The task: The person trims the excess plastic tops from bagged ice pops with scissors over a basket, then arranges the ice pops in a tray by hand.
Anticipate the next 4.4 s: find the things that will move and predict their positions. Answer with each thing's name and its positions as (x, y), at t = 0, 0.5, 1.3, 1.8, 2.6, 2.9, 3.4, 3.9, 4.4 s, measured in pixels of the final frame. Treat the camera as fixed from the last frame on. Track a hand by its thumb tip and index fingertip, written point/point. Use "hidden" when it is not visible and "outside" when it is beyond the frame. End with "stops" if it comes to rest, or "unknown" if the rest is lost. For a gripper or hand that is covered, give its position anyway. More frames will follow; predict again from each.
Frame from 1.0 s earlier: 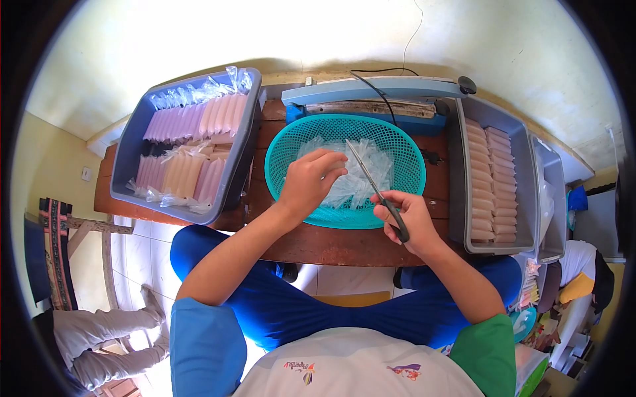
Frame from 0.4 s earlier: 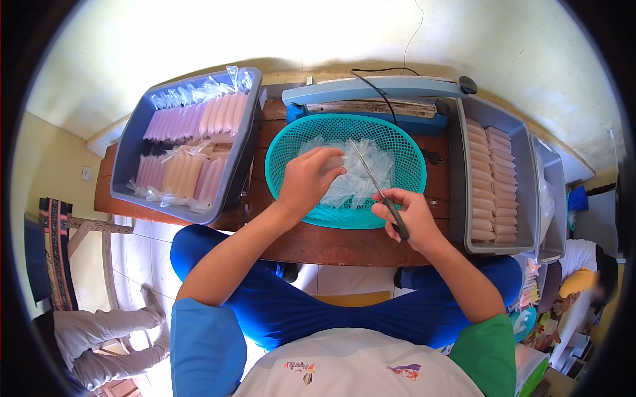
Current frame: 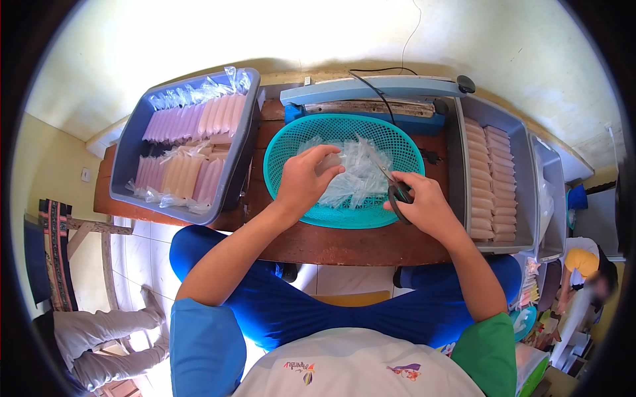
black-handled scissors: (391, 180) (373, 187) (380, 203) stops
brown ice pop: (330, 161) (332, 164) (354, 167) (436, 150) (488, 122) (484, 121) (478, 121) stops
left hand: (342, 170)/(337, 152) (346, 171)/(338, 153) (334, 147)/(336, 135) (410, 147)/(408, 136) (475, 122)/(479, 113) (470, 119)/(474, 109) (467, 123)/(465, 117) stops
right hand: (386, 203)/(394, 179) (385, 204)/(384, 196) (383, 191)/(384, 169) (455, 160)/(451, 146) (490, 130)/(493, 124) (484, 137)/(489, 123) (480, 138)/(483, 120) stops

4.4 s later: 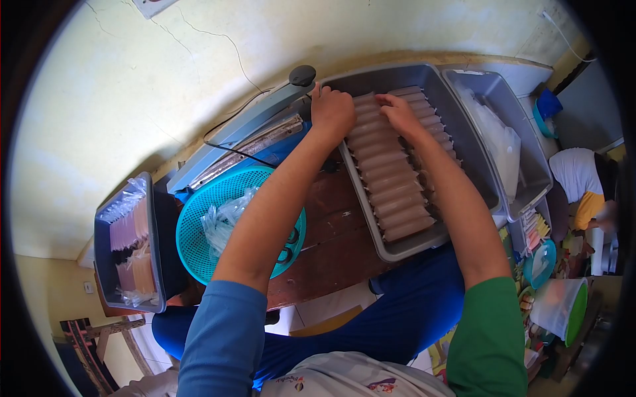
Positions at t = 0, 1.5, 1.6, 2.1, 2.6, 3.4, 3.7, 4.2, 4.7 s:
left hand: (345, 107)/(342, 105) (342, 112)/(346, 112) (343, 112)/(346, 113) (343, 114)/(346, 115) (343, 114)/(346, 115) (347, 123)/(347, 121) stops
right hand: (379, 109)/(374, 96) (391, 121)/(393, 118) (391, 124)/(393, 123) (392, 131)/(391, 117) (394, 135)/(395, 122) (385, 122)/(391, 125) (385, 125)/(388, 123) (397, 134)/(405, 131) (398, 155)/(402, 141)

